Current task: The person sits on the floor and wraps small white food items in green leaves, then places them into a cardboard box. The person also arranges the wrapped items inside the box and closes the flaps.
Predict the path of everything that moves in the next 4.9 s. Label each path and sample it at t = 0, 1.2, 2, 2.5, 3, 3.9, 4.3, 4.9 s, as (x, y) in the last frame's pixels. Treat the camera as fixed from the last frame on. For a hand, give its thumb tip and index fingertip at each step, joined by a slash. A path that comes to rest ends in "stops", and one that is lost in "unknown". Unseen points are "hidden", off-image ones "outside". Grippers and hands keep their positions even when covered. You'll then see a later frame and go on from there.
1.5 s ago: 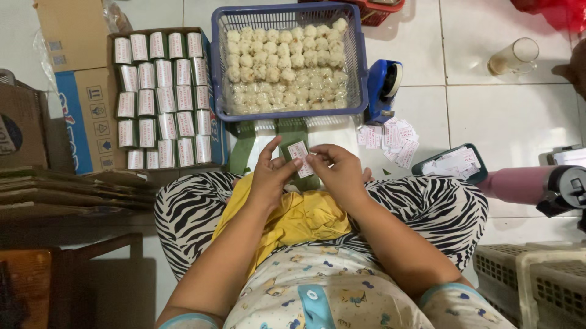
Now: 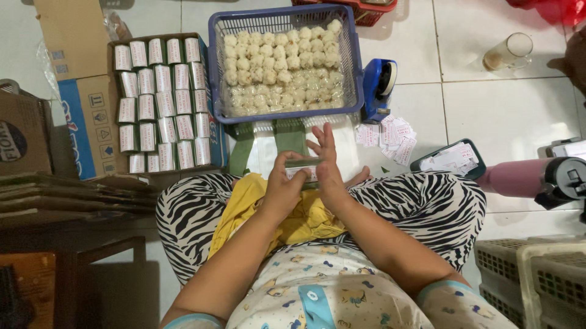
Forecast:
green leaf packet with label: (303, 172) (306, 165) (308, 167) (315, 167) (312, 160) (301, 164) (313, 164) (316, 170)
left hand: (307, 170)/(300, 158) (297, 158)/(299, 153) (310, 174)/(307, 162) (311, 173)/(307, 160) (308, 169)/(303, 156) (304, 171)/(298, 155) (309, 174)/(307, 160) (307, 179)/(307, 167)
right hand: (322, 156)/(331, 121) (315, 183)/(310, 165) (308, 185)/(307, 155) (392, 96)/(401, 93) (388, 105)/(387, 103) (314, 166)/(314, 140) (333, 165)/(330, 153) (318, 176)/(331, 151)

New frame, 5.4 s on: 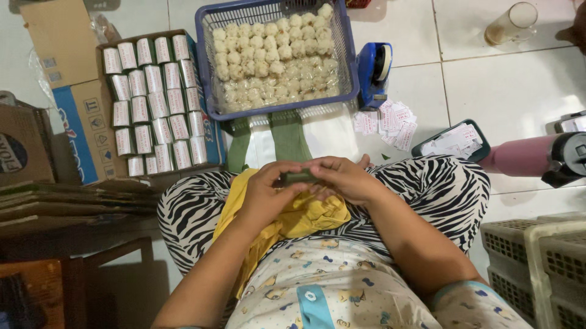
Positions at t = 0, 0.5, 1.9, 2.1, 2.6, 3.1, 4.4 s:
green leaf packet with label: (299, 176) (306, 174) hidden (138, 149) (124, 156) stops
clear plastic sheet: (329, 136) (329, 136) (329, 136) (329, 136) (329, 136) (326, 134) outside
left hand: (302, 189)/(296, 170) (305, 195)/(300, 155) (142, 162)/(134, 143) (145, 156)/(132, 137) (142, 157)/(124, 132) (306, 163)/(316, 143) (289, 145)/(287, 142)
right hand: (313, 170)/(304, 163) (322, 189)/(318, 153) (324, 157)/(331, 108) (321, 153)/(326, 106) (322, 150)/(326, 116) (328, 129)/(352, 114) (255, 11)/outside

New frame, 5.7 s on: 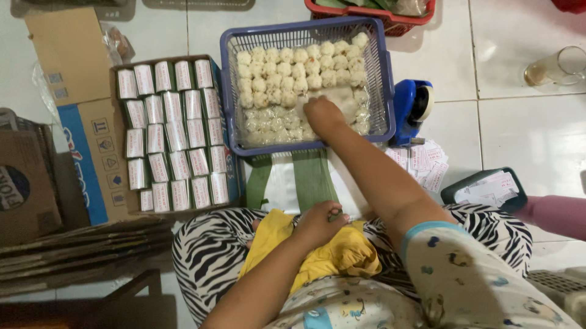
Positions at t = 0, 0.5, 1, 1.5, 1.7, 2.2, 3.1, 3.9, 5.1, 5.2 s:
small white food ball: hidden (333, 178) (345, 203) (340, 200) (337, 201) (337, 190) (332, 192) (348, 210) (332, 212) (331, 213)
clear plastic sheet: (333, 102) (365, 204) (404, 274) (414, 300) (410, 307) (401, 285) (404, 305) (431, 319) (401, 284) (398, 284)
left hand: (347, 218)/(338, 209) (321, 198)/(335, 179) (346, 258)/(348, 235) (361, 240)/(380, 225) (357, 236)/(375, 221) (355, 244)/(374, 220) (352, 247)/(374, 224) (409, 303)/(403, 259) (372, 239)/(376, 225) (369, 238)/(374, 226)
right hand: (312, 116)/(309, 113) (362, 201)/(345, 189) (405, 268)/(384, 241) (402, 255)/(426, 216) (393, 279)/(392, 248) outside/(410, 291) (419, 316)/(411, 309) (423, 286)/(420, 255) (419, 282)/(412, 271) (410, 287)/(406, 274)

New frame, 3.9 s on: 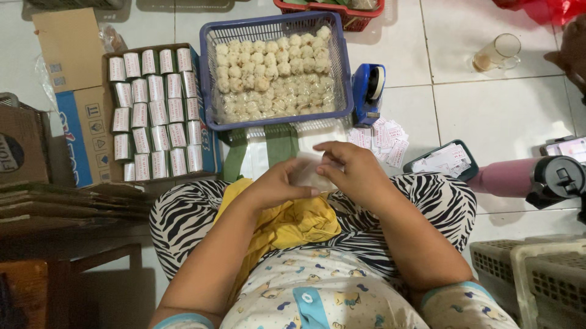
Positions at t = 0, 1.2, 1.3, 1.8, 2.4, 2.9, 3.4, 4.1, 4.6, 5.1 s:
small white food ball: (309, 174) (299, 171) (298, 172) (312, 151) (315, 142) (301, 143) (298, 147) (299, 162) hidden hidden
clear plastic sheet: (309, 174) (299, 168) (298, 169) (305, 146) (311, 135) (297, 136) (294, 140) (297, 149) hidden hidden
wide green leaf piece: (282, 144) (282, 144) (282, 144) (289, 161) (289, 152) (298, 148) (300, 149) (298, 165) (309, 146) (310, 155)
left hand: (317, 193)/(319, 167) (301, 161)/(308, 154) (300, 162)/(306, 155) (285, 150)/(260, 146) (277, 142)/(272, 143) (283, 144)/(290, 141) (302, 152)/(299, 143) (296, 155)/(301, 149) (298, 150)/(310, 150) (305, 158)/(306, 152)
right hand: (319, 170)/(318, 148) (321, 172)/(313, 162) (313, 176)/(309, 164) (312, 153)/(311, 150) (317, 144)/(319, 133) (307, 148)/(306, 138) (306, 151)/(305, 143) (310, 182)/(287, 173) (307, 161)/(314, 140) (317, 156)/(313, 153)

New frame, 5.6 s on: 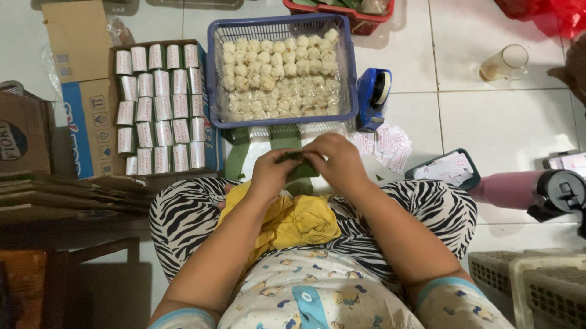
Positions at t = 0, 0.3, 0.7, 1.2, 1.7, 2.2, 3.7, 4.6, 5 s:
wide green leaf piece: (299, 161) (296, 160) (306, 151) (338, 137) (321, 141) (316, 146) (304, 158) (255, 152) (251, 152)
narrow green leaf strip: hidden hidden (238, 160) (238, 160) (247, 133) (247, 144) (304, 168) (257, 154) (253, 153)
clear plastic wrapper: hidden hidden (271, 152) (271, 152) (271, 152) (267, 143) (324, 171) (254, 139) (228, 145)
left hand: (296, 159)/(299, 152) (284, 156)/(292, 148) (299, 163)/(299, 143) (287, 152)/(277, 146) (266, 146)/(251, 147) (260, 145)/(256, 137) (304, 166)/(304, 155) (252, 151)/(252, 144) (248, 150)/(250, 140)
right hand: (308, 157)/(306, 149) (307, 180)/(296, 166) (312, 159)/(313, 133) (341, 144)/(341, 127) (326, 148)/(325, 129) (321, 151)/(319, 136) (314, 163)/(309, 159) (313, 157)/(310, 150) (294, 165)/(301, 161)

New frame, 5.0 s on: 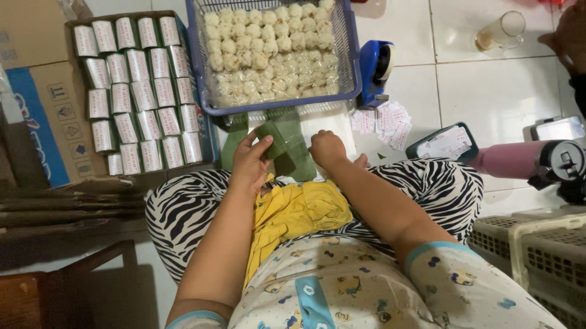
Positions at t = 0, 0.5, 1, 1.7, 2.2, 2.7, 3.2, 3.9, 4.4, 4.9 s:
wide green leaf piece: (270, 140) (272, 143) (286, 150) (291, 143) (290, 146) (290, 146) (303, 157) (330, 176) stops
clear plastic wrapper: (289, 144) (294, 150) (300, 159) (301, 159) (301, 162) (300, 162) (323, 171) (359, 195) (359, 192) (370, 195)
white paper label with red print: hidden hidden (307, 142) (299, 144) (294, 148) (291, 147) (306, 158) (335, 185) (332, 183) (330, 180)
left hand: (268, 139)/(267, 127) (272, 141)/(270, 131) (287, 149)/(274, 128) (291, 150)/(273, 126) (292, 150)/(273, 127) (292, 151)/(273, 126) (305, 157)/(293, 136) (326, 176)/(325, 162) (327, 174)/(322, 163) (321, 169)/(322, 164)
right hand: (309, 150)/(315, 145) (323, 134)/(325, 132) (314, 144)/(312, 144) (306, 147)/(308, 147) (304, 152)/(306, 150) (302, 153)/(304, 150) (315, 155)/(311, 142) (361, 154)/(356, 124) (338, 175)/(333, 164) (343, 207)/(336, 196)

